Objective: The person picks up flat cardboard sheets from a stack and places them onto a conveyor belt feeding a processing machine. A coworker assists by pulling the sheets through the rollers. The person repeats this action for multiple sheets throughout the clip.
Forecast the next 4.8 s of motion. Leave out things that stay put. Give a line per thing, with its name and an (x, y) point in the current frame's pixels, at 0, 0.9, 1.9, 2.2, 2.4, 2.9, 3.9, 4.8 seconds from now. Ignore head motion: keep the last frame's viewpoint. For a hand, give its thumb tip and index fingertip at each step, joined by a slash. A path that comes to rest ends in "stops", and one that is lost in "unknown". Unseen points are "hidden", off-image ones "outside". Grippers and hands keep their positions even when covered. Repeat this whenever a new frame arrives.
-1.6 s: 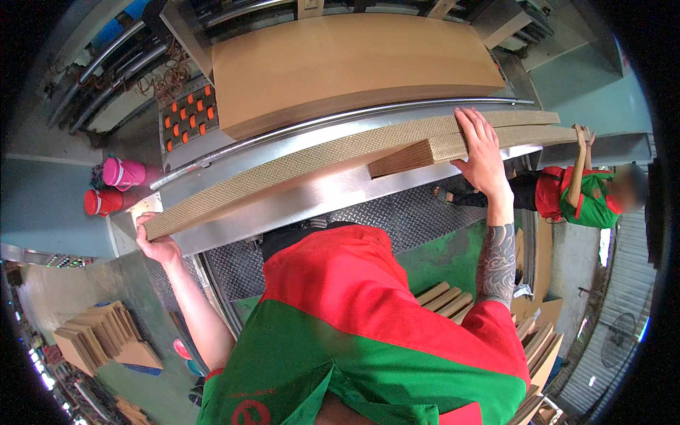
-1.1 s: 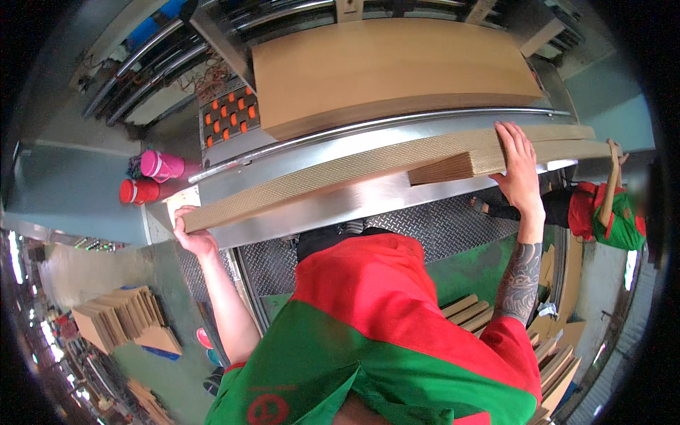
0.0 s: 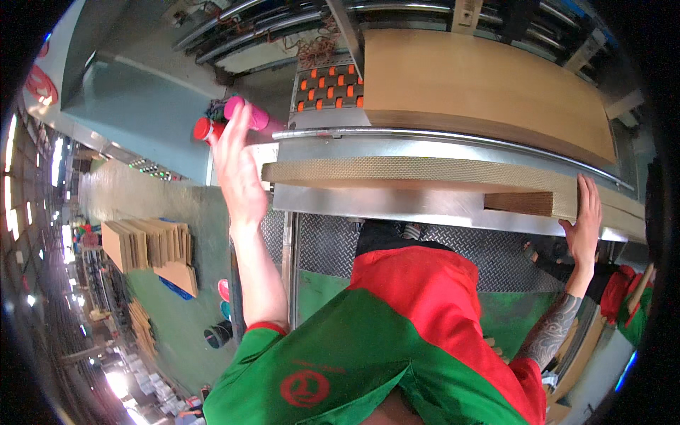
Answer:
long bundle of corrugated cardboard sheets: (446, 175) (413, 172) (395, 165) (397, 171) (395, 176) (418, 177) (433, 182) (426, 183)
left hand: (253, 150)/(252, 115) (341, 140)/(337, 126) (331, 140)/(321, 133) (329, 146)/(325, 142) (327, 146)/(325, 139) (313, 158)/(313, 146) (308, 161)/(309, 149) (306, 162)/(307, 150)
right hand: (570, 222)/(581, 175) (489, 194)/(501, 143) (469, 113)/(477, 115) (477, 118)/(484, 119) (470, 125)/(479, 122) (455, 137)/(470, 133) (455, 142)/(468, 137) (456, 142)/(467, 139)

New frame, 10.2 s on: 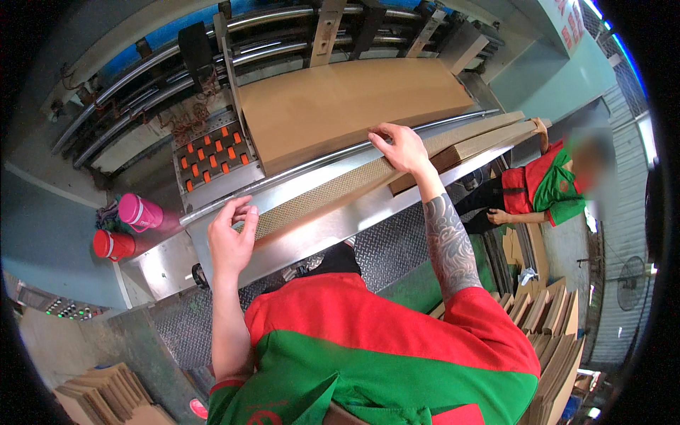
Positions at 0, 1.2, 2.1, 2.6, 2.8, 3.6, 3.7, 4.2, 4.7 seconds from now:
long bundle of corrugated cardboard sheets: (356, 182) (364, 180) (373, 170) (373, 177) (373, 176) (356, 189) (352, 188) (330, 198) (347, 187)
left hand: (254, 210)/(248, 200) (248, 207)/(244, 197) (247, 204)/(243, 195) (248, 210)/(244, 201) (249, 208)/(245, 199) (255, 213)/(249, 204) (251, 211)/(248, 203) (240, 259)/(236, 225) (266, 248)/(253, 237)
right hand: (372, 136)/(375, 133) (375, 129)/(377, 126) (447, 163)/(464, 147) (449, 161)/(463, 148) (449, 161)/(464, 148) (416, 150)/(409, 146) (416, 149)/(410, 146) (418, 147)/(411, 146) (411, 143)/(407, 142)

